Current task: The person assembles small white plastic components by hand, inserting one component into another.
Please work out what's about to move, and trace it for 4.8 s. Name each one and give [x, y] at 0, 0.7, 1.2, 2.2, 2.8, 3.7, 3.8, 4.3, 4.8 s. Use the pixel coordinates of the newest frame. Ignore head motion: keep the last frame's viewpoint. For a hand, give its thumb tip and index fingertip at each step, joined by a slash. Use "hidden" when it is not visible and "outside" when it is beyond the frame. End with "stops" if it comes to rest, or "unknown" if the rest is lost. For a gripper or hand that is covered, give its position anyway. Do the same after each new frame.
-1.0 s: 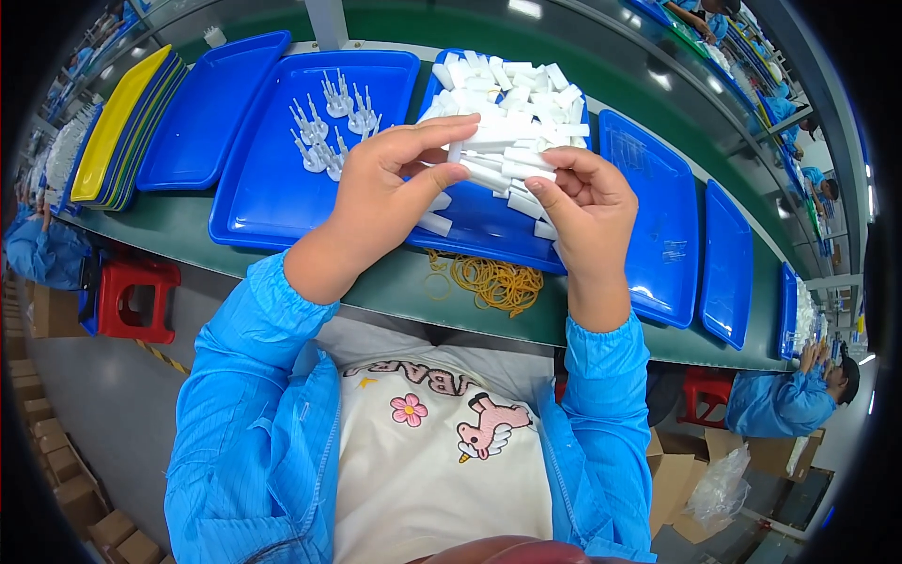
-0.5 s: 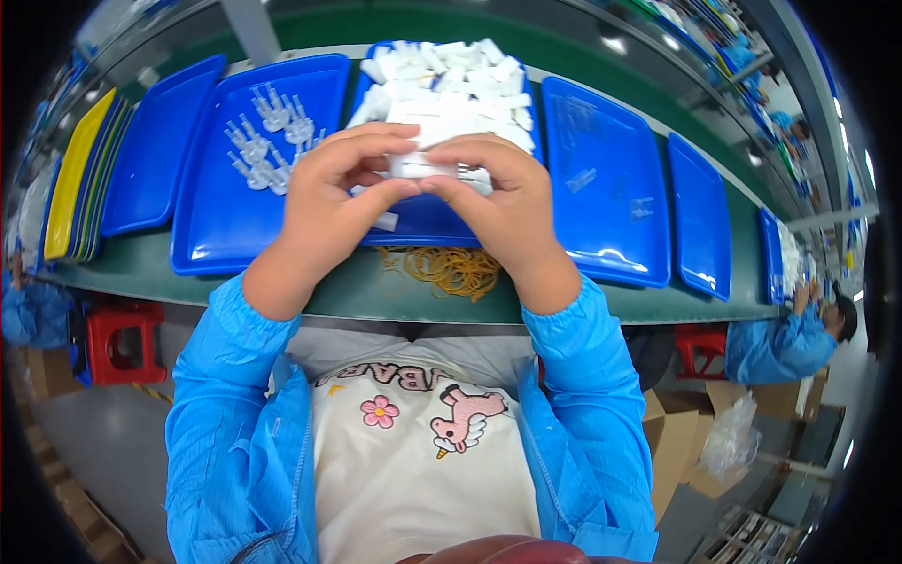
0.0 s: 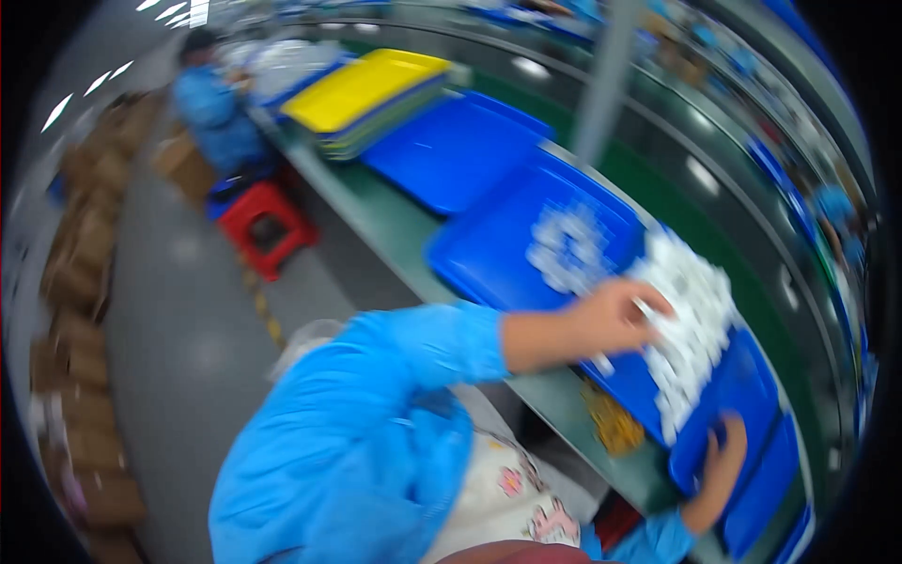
bunch of white plastic tubes: [654, 316] [668, 323] [658, 321] [655, 333] [650, 334] [653, 341] [652, 341] [659, 345] [647, 333]
small clear plastic inserts: hidden [707, 356] [693, 338] [690, 337] [679, 341] [679, 351] [677, 350] hidden hidden
left hand: [649, 341]/[665, 319] [644, 329]/[659, 309] [640, 325]/[655, 303] [641, 343]/[659, 323] [631, 337]/[652, 328] [635, 343]/[659, 328] [634, 345]/[659, 329] [637, 370]/[657, 338] [628, 354]/[652, 325]
right hand: [715, 438]/[726, 419] [712, 363]/[725, 346] [704, 355]/[716, 339] [692, 354]/[706, 340] [687, 354]/[699, 338] [668, 362]/[691, 347] [664, 363]/[688, 345] [653, 358]/[690, 344] [638, 353]/[675, 341]

